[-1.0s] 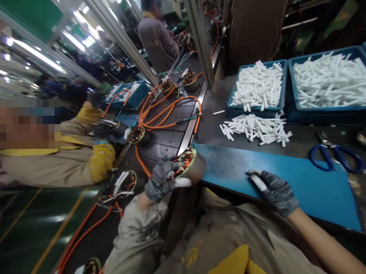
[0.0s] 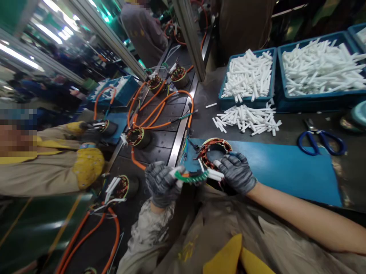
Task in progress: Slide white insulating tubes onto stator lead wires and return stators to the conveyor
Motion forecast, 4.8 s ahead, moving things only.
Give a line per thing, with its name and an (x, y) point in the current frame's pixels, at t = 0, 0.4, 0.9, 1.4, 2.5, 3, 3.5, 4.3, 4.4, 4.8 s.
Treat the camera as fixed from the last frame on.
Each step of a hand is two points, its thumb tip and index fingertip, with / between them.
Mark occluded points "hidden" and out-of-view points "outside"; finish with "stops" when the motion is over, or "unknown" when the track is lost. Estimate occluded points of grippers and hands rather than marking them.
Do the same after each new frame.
copper-wound stator with orange cable: (215, 155) (223, 156) (224, 152) (227, 152) (224, 154) (224, 152) (224, 156) stops
left hand: (181, 175)/(181, 168) (208, 162)/(203, 155) (209, 169)/(201, 158) (237, 161)/(242, 153) (223, 155)/(219, 156) (235, 159)/(220, 155) (228, 146)/(233, 126) (223, 161)/(231, 153) (222, 161)/(231, 155) (224, 161)/(230, 144)
right hand: (220, 171)/(214, 163) (236, 168)/(225, 164) (251, 166)/(246, 151) (252, 163)/(239, 149) (228, 156)/(231, 161) (233, 159)/(228, 149) (247, 169)/(237, 157) (233, 161)/(225, 160) (231, 161)/(224, 161) (229, 160)/(225, 161)

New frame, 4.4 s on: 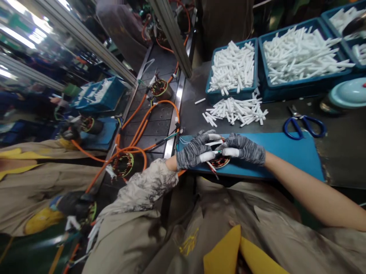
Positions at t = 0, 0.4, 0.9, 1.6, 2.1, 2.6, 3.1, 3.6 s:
copper-wound stator with orange cable: (216, 152) (216, 151) (219, 149) (219, 151) (208, 145) (209, 143) (208, 143) (208, 140)
white insulating tube: hidden hidden hidden hidden (244, 132) (238, 145) (224, 145) (218, 154)
left hand: (213, 155)/(221, 148) (215, 154)/(220, 137) (215, 153)/(222, 142) (221, 166)/(224, 142) (219, 157)/(211, 138) (218, 156)/(213, 143) (216, 157)/(216, 144) (216, 154)/(216, 145)
right hand: (221, 153)/(215, 154) (219, 152)/(216, 154) (217, 153)/(216, 155) (244, 127)/(244, 120) (253, 133)/(248, 128) (238, 145)/(235, 143) (221, 145)/(221, 151) (218, 157)/(228, 161)

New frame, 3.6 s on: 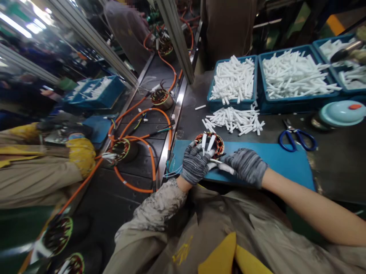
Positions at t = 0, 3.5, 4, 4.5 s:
copper-wound stator with orange cable: (209, 147) (79, 237) stops
copper-wound stator with orange cable: (122, 150) (201, 164) (207, 163) (216, 160)
left hand: (214, 161)/(215, 152) (187, 187)/(179, 154) unknown
right hand: (216, 165)/(225, 169) (223, 177)/(217, 164) (212, 177)/(205, 169) (232, 173)/(225, 155)

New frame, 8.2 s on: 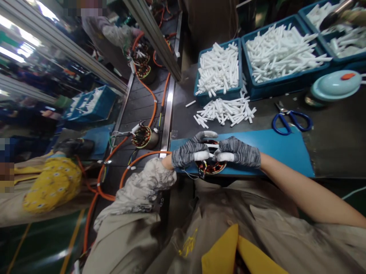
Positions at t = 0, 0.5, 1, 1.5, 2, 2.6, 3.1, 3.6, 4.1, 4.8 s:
copper-wound stator with orange cable: (212, 158) (211, 158) (211, 158) (200, 144) stops
white insulating tube: hidden hidden hidden hidden hidden hidden hidden (297, 70) (235, 147) (210, 148)
left hand: (210, 154)/(219, 145) (211, 157)/(217, 150) (208, 164)/(217, 138) (193, 151)/(189, 131) (205, 158)/(209, 142) (201, 153)/(204, 146) (210, 155)/(206, 142) (214, 155)/(208, 144) stops
right hand: (214, 157)/(216, 160) (209, 158)/(216, 159) (225, 173)/(222, 169) (216, 144)/(212, 135) (213, 154)/(214, 155) (319, 67)/(324, 58) (318, 46)/(347, 23) (302, 60)/(294, 58) (235, 147)/(231, 145) (207, 146)/(215, 155)

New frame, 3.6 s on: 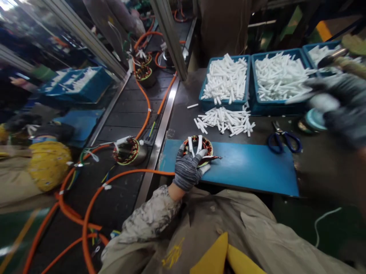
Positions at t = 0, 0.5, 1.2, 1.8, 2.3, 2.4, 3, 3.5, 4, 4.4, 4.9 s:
copper-wound stator with orange cable: (197, 151) (198, 152) (197, 153) (196, 152) (127, 195) (110, 206) (90, 196) (90, 196) (90, 196) hidden hidden
copper-wound stator with orange cable: (129, 151) (129, 151) (129, 151) (129, 151) (129, 151) (129, 151) (116, 178) (191, 161) (203, 159) (205, 163) (206, 163)
white insulating tube: (299, 98) (232, 158) (209, 155) (205, 157) hidden hidden hidden hidden hidden hidden hidden
left hand: (209, 163)/(206, 151) (209, 164)/(206, 150) (209, 164)/(205, 151) (210, 165)/(206, 151) (134, 204)/(126, 192) (120, 211)/(111, 202) (146, 170)/(132, 165) (198, 173)/(196, 161) (175, 151)/(173, 147) (179, 135)/(175, 127) (212, 152)/(211, 151)
right hand: (306, 91)/(297, 88) (233, 159)/(228, 156) (207, 153)/(212, 163) (206, 156)/(208, 159) (224, 168)/(219, 163) (224, 167)/(219, 164) (226, 175)/(220, 172) (225, 163)/(220, 159) (217, 147)/(206, 140) (220, 158)/(208, 146) (221, 161)/(212, 151)

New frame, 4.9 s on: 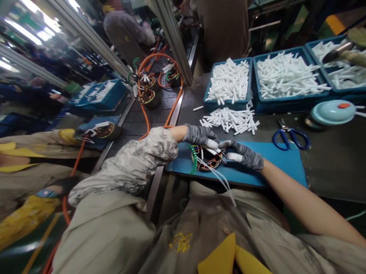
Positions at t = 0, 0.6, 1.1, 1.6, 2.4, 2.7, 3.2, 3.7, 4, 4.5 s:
copper-wound stator with orange cable: (209, 155) (207, 158) (207, 159) (209, 158) (208, 161) (211, 162) (212, 162) (213, 163) (214, 164) (210, 160)
left hand: (216, 149)/(216, 148) (207, 150)/(204, 150) (210, 152)/(205, 154) (221, 157)/(214, 155) (212, 158)/(219, 152) (209, 158)/(218, 152) (214, 156)/(220, 143) (214, 162)/(212, 158) (227, 165)/(231, 156) (197, 167)/(206, 146)
right hand: (225, 157)/(216, 148) (213, 153)/(216, 157) (211, 156)/(214, 158) (233, 160)/(230, 151) (217, 159)/(211, 155) (214, 159)/(212, 159) (215, 157)/(212, 155) (213, 160)/(212, 160) (226, 159)/(227, 156) (219, 175)/(221, 174)

